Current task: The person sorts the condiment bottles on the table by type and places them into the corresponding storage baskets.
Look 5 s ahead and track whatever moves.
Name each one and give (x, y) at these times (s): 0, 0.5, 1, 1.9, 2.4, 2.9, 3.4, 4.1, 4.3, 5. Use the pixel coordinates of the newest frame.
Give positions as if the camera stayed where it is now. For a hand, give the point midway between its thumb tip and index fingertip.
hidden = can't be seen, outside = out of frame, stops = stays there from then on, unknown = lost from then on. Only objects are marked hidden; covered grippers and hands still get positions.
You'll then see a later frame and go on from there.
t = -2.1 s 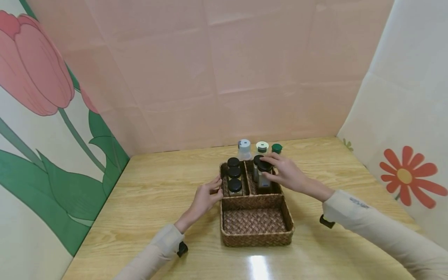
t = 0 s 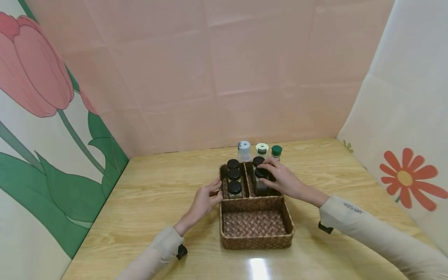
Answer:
right hand: (270, 173) (271, 170) (273, 165) (283, 152) (286, 149) (287, 149) stops

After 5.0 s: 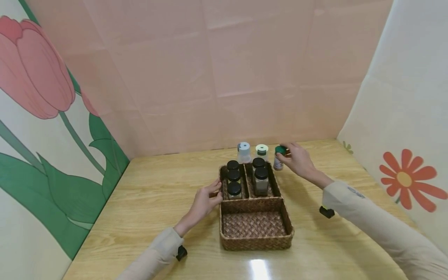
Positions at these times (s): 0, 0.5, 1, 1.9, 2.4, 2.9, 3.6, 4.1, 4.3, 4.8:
small spice jar with green lid: (279, 158) (280, 156) (280, 155) (278, 164) (274, 170) (269, 177) (264, 184) (263, 188) stops
right hand: (289, 149) (290, 147) (291, 146) (289, 155) (284, 161) (279, 168) (274, 179) (273, 185) stops

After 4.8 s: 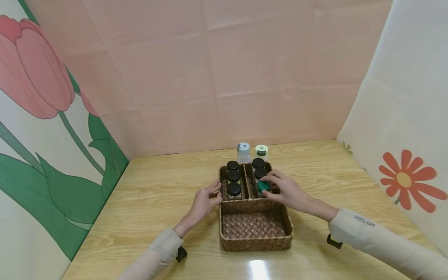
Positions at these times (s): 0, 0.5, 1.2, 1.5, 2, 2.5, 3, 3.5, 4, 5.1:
right hand: (273, 188) (272, 187) (273, 184) (275, 182) (277, 175) (277, 169) (277, 165) (277, 161) (275, 154) (270, 150)

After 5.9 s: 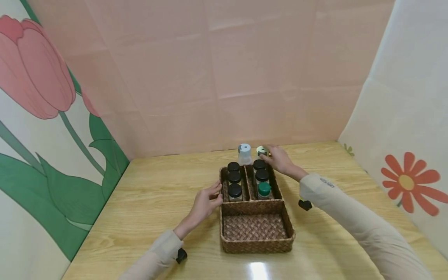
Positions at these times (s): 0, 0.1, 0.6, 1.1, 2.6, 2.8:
translucent bottle with pale green cap: (262, 155) (262, 155) (264, 154) (265, 152) (267, 141) (266, 144)
right hand: (271, 152) (272, 152) (274, 152) (276, 145) (280, 129) (279, 131)

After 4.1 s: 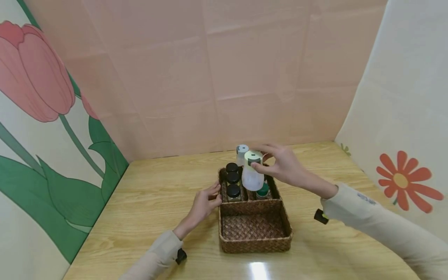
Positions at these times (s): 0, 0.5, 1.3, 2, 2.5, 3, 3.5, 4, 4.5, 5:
translucent bottle with pale green cap: (253, 172) (246, 186) (241, 209) (238, 219) stops
right hand: (262, 158) (255, 171) (248, 198) (245, 210) (244, 213) (244, 214) (244, 214) (244, 210) (246, 202) (248, 194)

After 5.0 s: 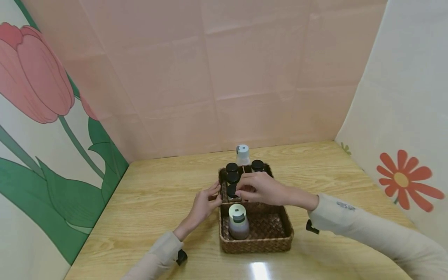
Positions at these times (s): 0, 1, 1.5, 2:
right hand: (248, 194) (254, 173) (256, 162) (257, 158)

